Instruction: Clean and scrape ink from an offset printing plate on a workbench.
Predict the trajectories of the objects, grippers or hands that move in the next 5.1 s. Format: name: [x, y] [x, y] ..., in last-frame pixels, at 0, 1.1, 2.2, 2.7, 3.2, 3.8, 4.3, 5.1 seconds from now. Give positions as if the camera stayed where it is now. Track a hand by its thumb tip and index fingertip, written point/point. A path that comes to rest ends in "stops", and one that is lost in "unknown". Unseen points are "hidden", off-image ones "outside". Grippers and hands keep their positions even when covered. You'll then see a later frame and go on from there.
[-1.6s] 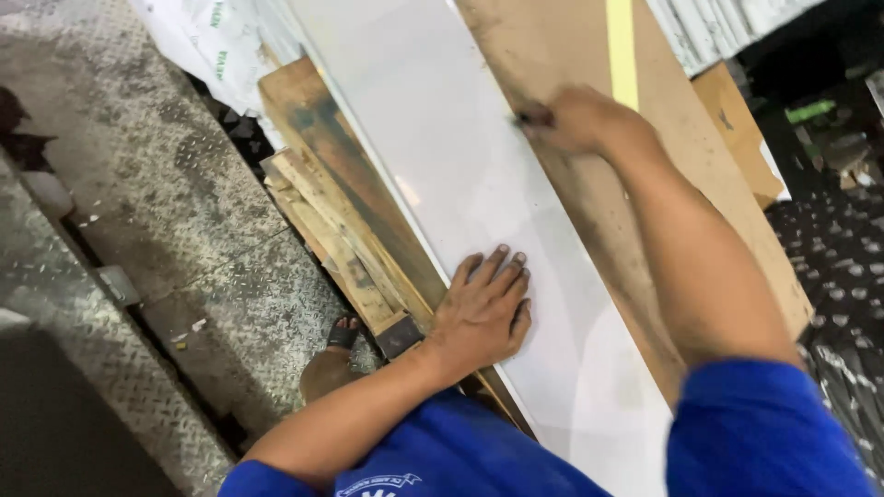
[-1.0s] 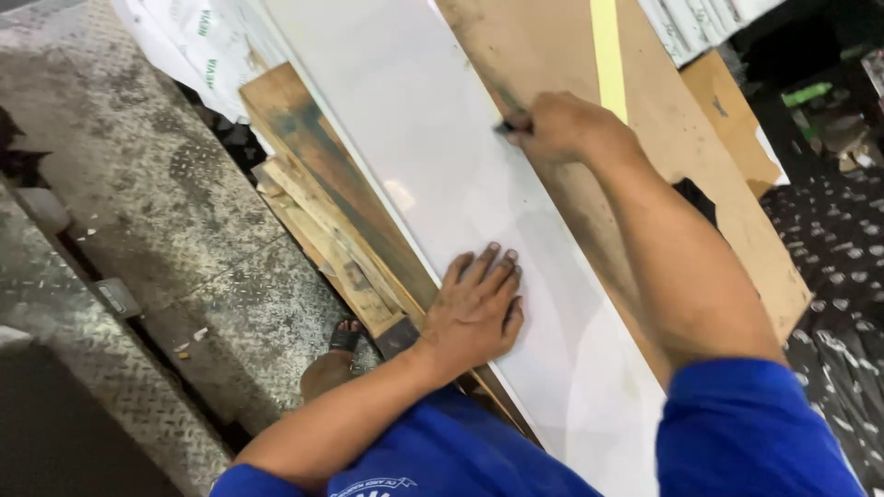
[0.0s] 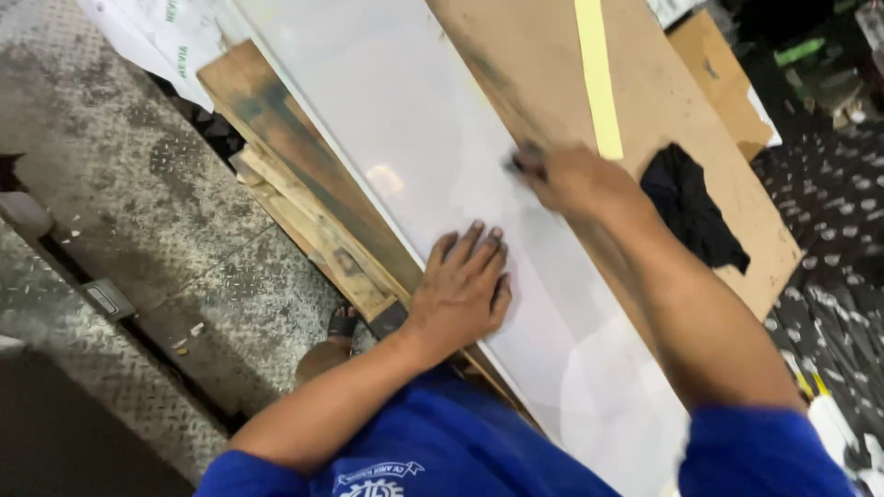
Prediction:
long glossy white plate: [477, 200] [495, 222] [569, 345] [570, 287] [552, 265] [549, 281] [535, 269] [506, 232]
scraper with black and yellow handle: [528, 164] [536, 187] [606, 272] [547, 172] [545, 160] [499, 103] [458, 78] [454, 63]
left hand: [504, 280]/[499, 249] [511, 275]/[506, 244] [488, 251]/[481, 209] [467, 235]/[471, 201] [463, 233]/[472, 198] [467, 228]/[468, 200] [411, 183]/[412, 155] [416, 198]/[420, 155]
right hand: [520, 189]/[512, 164] [532, 203]/[524, 181] [597, 288]/[590, 258] [537, 182]/[531, 158] [533, 177]/[529, 148] [491, 124]/[489, 107] [453, 103]/[447, 83] [449, 72]/[457, 62]

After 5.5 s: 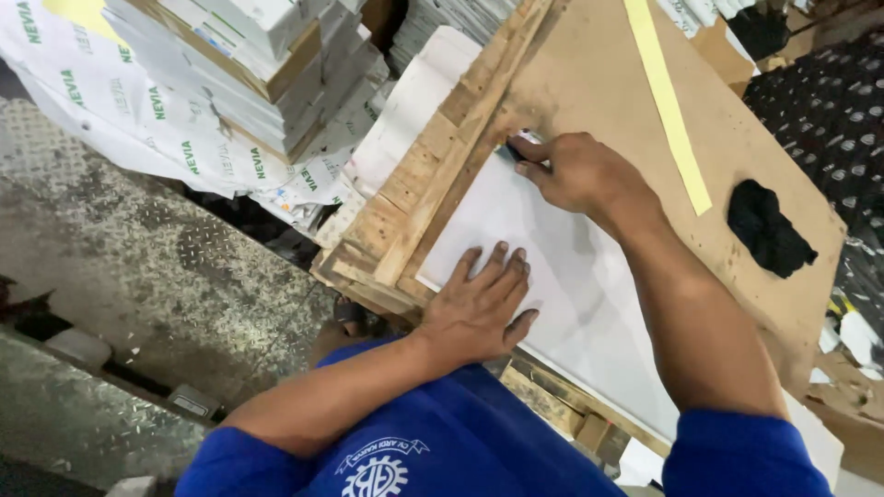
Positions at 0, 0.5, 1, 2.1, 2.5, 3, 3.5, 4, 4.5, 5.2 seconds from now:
long glossy white plate: [624, 324] [617, 322] [640, 344] [621, 328] [621, 334] [617, 330] [619, 331] stops
scraper with black and yellow handle: [524, 150] [519, 152] [536, 166] [528, 166] [522, 177] [518, 174] [518, 170] [509, 165] [536, 167] [532, 174]
left hand: [532, 312]/[524, 267] [530, 310]/[526, 275] [536, 308]/[521, 263] [503, 262]/[504, 191] [501, 258]/[497, 190] [505, 257]/[501, 183] [503, 252]/[499, 180] stops
right hand: [524, 172]/[514, 146] [523, 174]/[517, 152] [521, 166]/[523, 135] [520, 181]/[519, 149] [517, 186]/[513, 152] [516, 181]/[513, 152] [513, 174]/[513, 155] [503, 173]/[503, 145] [527, 166]/[527, 145] [520, 183]/[517, 166]

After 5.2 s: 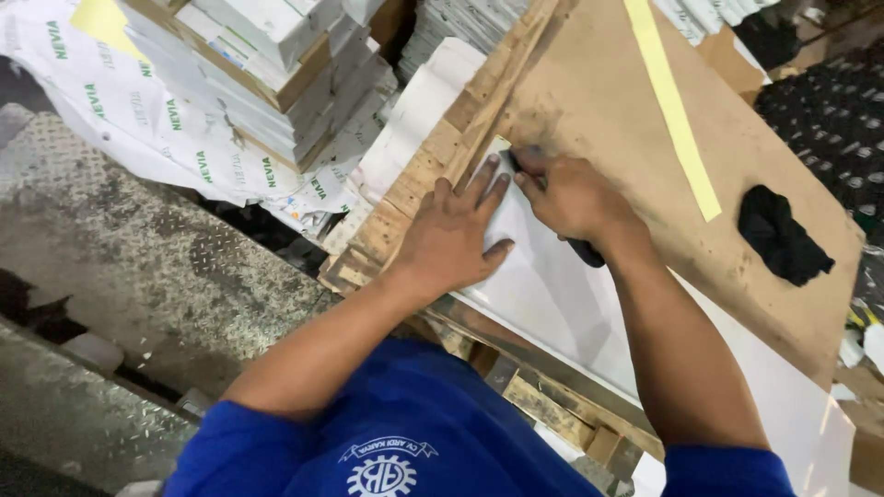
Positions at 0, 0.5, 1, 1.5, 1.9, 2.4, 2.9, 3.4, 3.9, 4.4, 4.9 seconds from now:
long glossy white plate: [622, 323] [613, 297] [616, 298] [618, 298] [610, 290] [627, 301] [621, 301] [624, 295] [618, 315] [621, 323] [612, 310]
scraper with black and yellow handle: [528, 167] [533, 155] [528, 146] [542, 147] [504, 139] [528, 147] [510, 148] [497, 129] [501, 123] [523, 171] [507, 146]
left hand: [499, 243]/[493, 173] [498, 241]/[492, 173] [498, 241]/[489, 173] [494, 242]/[486, 174] [494, 244]/[484, 173] [497, 243]/[487, 175] [488, 244]/[476, 175] [495, 248]/[486, 178] [491, 250]/[484, 182] [493, 255]/[486, 189] [498, 256]/[483, 197]
right hand: [517, 176]/[513, 160] [542, 174]/[533, 148] [531, 167]/[518, 143] [539, 169]/[522, 149] [523, 165]/[507, 145] [525, 169]/[507, 151] [514, 167]/[516, 163] [510, 160]/[490, 133] [505, 146]/[492, 119] [521, 182]/[505, 158] [519, 175]/[504, 149]

